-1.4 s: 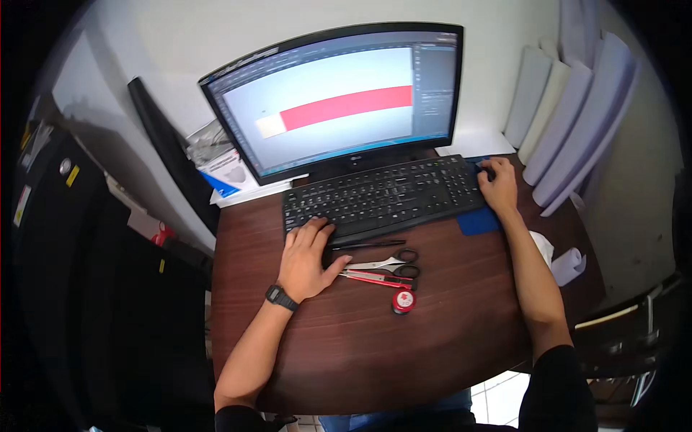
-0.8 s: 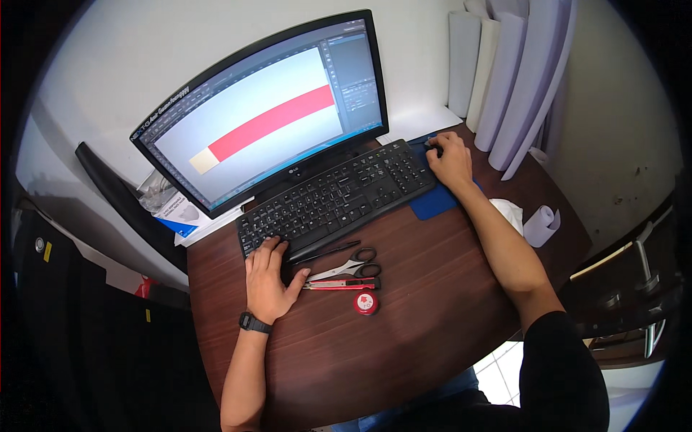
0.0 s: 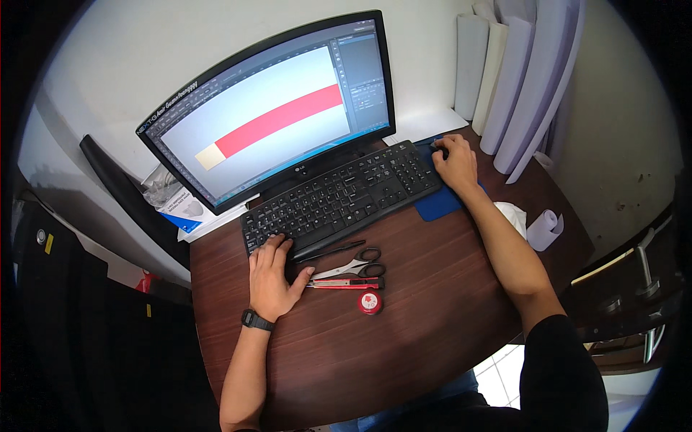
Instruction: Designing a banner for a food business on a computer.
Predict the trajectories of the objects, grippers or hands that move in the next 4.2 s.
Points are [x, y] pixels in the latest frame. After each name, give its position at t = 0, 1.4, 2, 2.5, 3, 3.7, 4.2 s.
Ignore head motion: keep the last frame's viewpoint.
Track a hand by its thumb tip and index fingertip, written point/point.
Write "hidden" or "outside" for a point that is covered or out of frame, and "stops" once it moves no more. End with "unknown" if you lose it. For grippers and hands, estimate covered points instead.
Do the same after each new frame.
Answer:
left hand: [308, 270]/[288, 241] [317, 266]/[295, 237] [333, 241]/[313, 213] [352, 218]/[329, 193] [373, 212]/[345, 185] unknown

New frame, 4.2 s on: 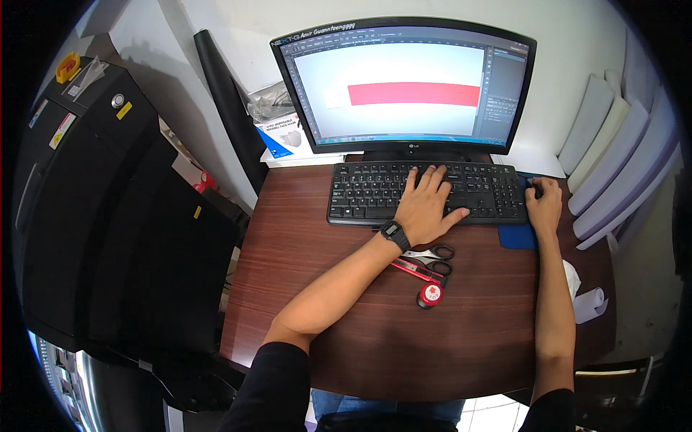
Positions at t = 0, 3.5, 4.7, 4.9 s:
black computer mouse: [537, 190] [547, 204] stops
left hand: [465, 212]/[446, 184] [463, 201]/[444, 172] [348, 223]/[329, 206] [350, 223]/[331, 211]
right hand: [533, 188]/[536, 182] [665, 239]/[656, 219] [514, 203]/[521, 187] [511, 203]/[518, 189]

